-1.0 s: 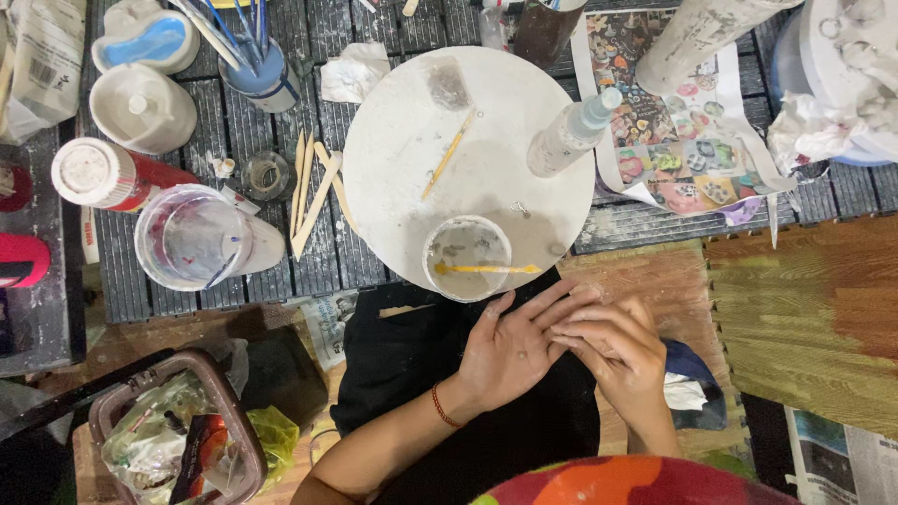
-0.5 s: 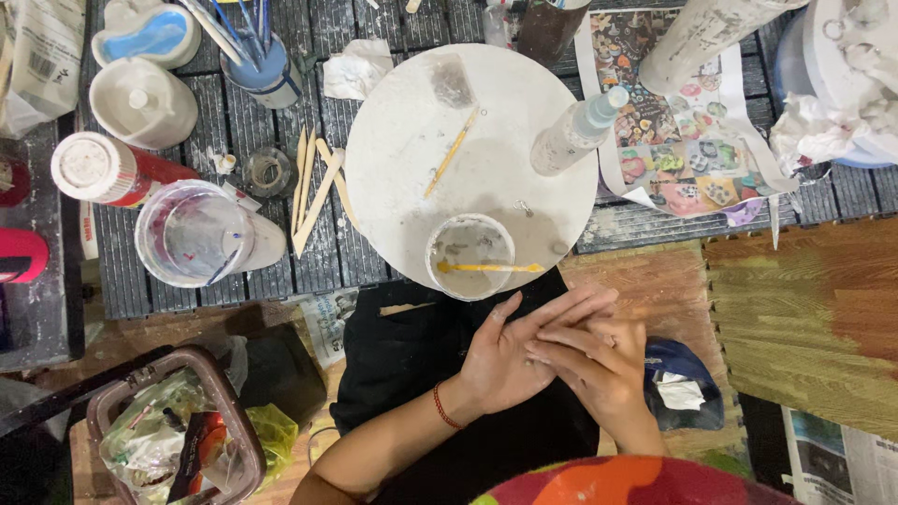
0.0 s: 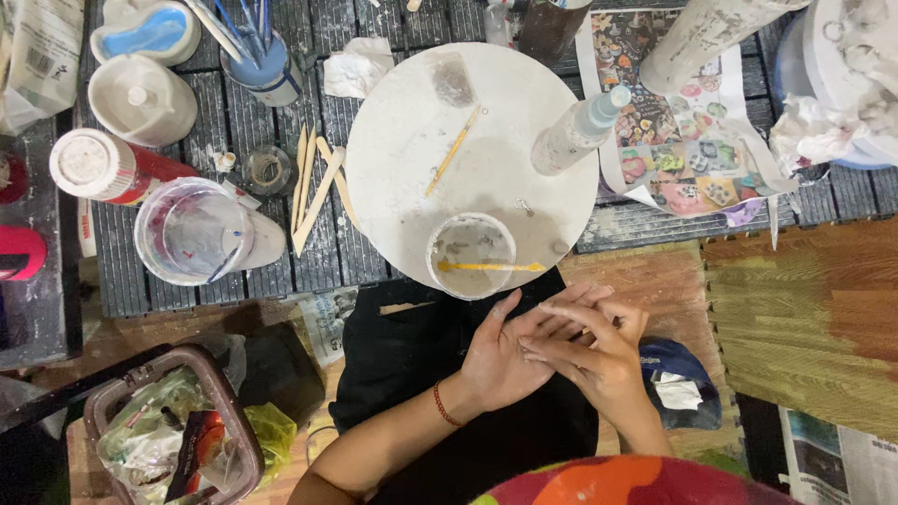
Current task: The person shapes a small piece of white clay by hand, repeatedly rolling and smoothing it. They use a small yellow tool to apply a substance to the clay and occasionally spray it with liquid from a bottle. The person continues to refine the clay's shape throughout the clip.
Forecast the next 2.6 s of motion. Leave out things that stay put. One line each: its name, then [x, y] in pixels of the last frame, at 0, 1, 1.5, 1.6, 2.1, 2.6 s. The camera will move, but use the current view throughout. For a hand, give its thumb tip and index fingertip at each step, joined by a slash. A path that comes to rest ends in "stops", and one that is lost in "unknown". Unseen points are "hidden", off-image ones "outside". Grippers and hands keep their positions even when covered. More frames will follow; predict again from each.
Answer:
right hand: [531, 355]/[535, 340] [533, 356]/[533, 341] [558, 340]/[570, 332] [558, 345]/[569, 337] [557, 356]/[572, 352] [614, 342]/[617, 345]

